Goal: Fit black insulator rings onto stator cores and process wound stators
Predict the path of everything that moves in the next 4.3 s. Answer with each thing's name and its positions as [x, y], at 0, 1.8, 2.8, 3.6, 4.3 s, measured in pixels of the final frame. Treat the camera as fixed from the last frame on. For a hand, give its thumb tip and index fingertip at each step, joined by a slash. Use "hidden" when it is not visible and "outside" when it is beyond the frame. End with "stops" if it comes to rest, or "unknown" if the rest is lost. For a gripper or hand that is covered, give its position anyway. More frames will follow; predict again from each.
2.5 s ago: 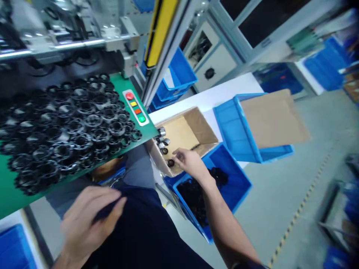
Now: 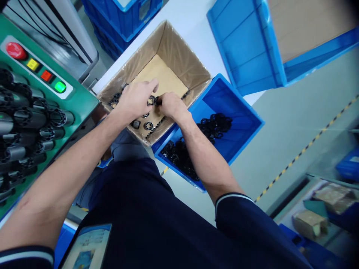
bunch of black-capped stator cores: [154, 100] outside outside hidden hidden
left hand: [148, 106]/[154, 92] outside outside unknown
right hand: [160, 107]/[158, 105] outside outside [123, 109]/[126, 108] [118, 94]/[121, 93]

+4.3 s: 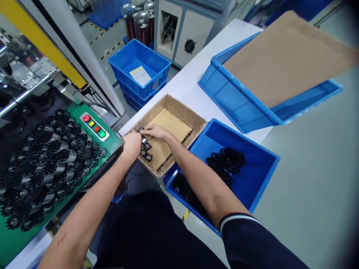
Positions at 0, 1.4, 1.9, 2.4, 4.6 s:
left hand: [144, 142]/[139, 138] [152, 138]/[152, 137] [145, 192]/[145, 193] outside/[7, 260] [146, 145]/[142, 143]
right hand: [138, 134]/[141, 133] [163, 134]/[156, 134] [156, 139]/[156, 137] unknown

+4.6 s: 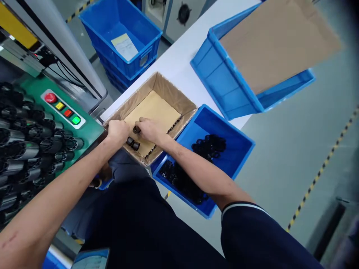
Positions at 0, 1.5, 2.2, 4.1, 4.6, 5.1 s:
bunch of black-capped stator cores: [137, 130] [138, 128] [133, 132] outside hidden hidden
bunch of black-capped stator cores: hidden hidden hidden hidden [135, 154] [130, 133]
left hand: [132, 133]/[127, 130] [130, 123]/[128, 123] [109, 198]/[114, 197] unknown
right hand: [134, 137]/[136, 130] [144, 133]/[137, 126] [127, 135]/[132, 131] outside [130, 147]/[133, 142] [127, 142]/[128, 134]

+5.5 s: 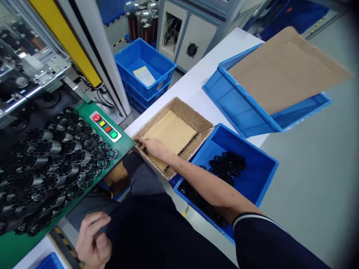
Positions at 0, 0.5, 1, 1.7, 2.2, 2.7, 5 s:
bunch of black-capped stator cores: [139, 144] [152, 146] [37, 183] [42, 173] hidden hidden hidden
left hand: [102, 233]/[109, 221] [71, 253]/[89, 241] [64, 251]/[83, 237] [61, 243]/[79, 236] [80, 230]/[90, 226] [108, 224]/[112, 216] unknown
right hand: [140, 152]/[140, 145] [153, 147]/[152, 145] [25, 186]/[65, 169] [36, 182]/[66, 170] [166, 126]/[170, 122] [169, 125]/[174, 120] [187, 183]/[195, 184]

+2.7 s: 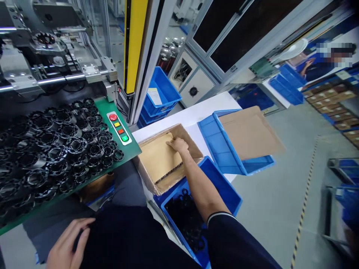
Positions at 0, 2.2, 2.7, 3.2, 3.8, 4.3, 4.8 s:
tan cardboard separator sheet: [160, 157] hidden hidden [111, 175] stops
silver stator core: hidden hidden hidden hidden [186, 170] [183, 173] [184, 177]
handful of black insulator rings: hidden hidden [186, 198] [191, 196] [201, 183] [193, 181] [191, 184]
right hand: [168, 143]/[172, 140] [174, 202]/[179, 204] [181, 199]/[180, 198] [185, 192]/[185, 192] [195, 176]/[194, 172] [186, 173]/[186, 172] [184, 175]/[184, 174]

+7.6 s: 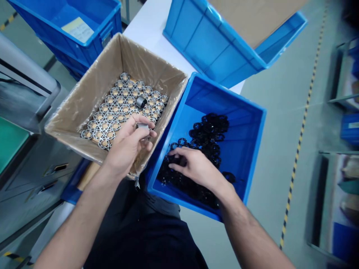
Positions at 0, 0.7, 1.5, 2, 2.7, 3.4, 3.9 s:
silver stator core: [143, 131] [144, 139] [140, 139] [145, 142] [138, 134] [152, 140] [144, 132]
handful of black insulator rings: [177, 160] [171, 135] [169, 135] [159, 132] [165, 136] [157, 141] hidden
left hand: [155, 129]/[148, 122] [177, 151]/[156, 137] [151, 140]/[154, 137] [144, 131]/[159, 120] [141, 113]/[144, 114] [149, 128]/[161, 135] [162, 133]/[155, 129]
right hand: [170, 164]/[168, 159] [174, 135]/[176, 133] [168, 139]/[160, 132] [156, 136]/[142, 132] [153, 151]/[165, 130] [146, 152]/[158, 139] [172, 134]/[177, 132]

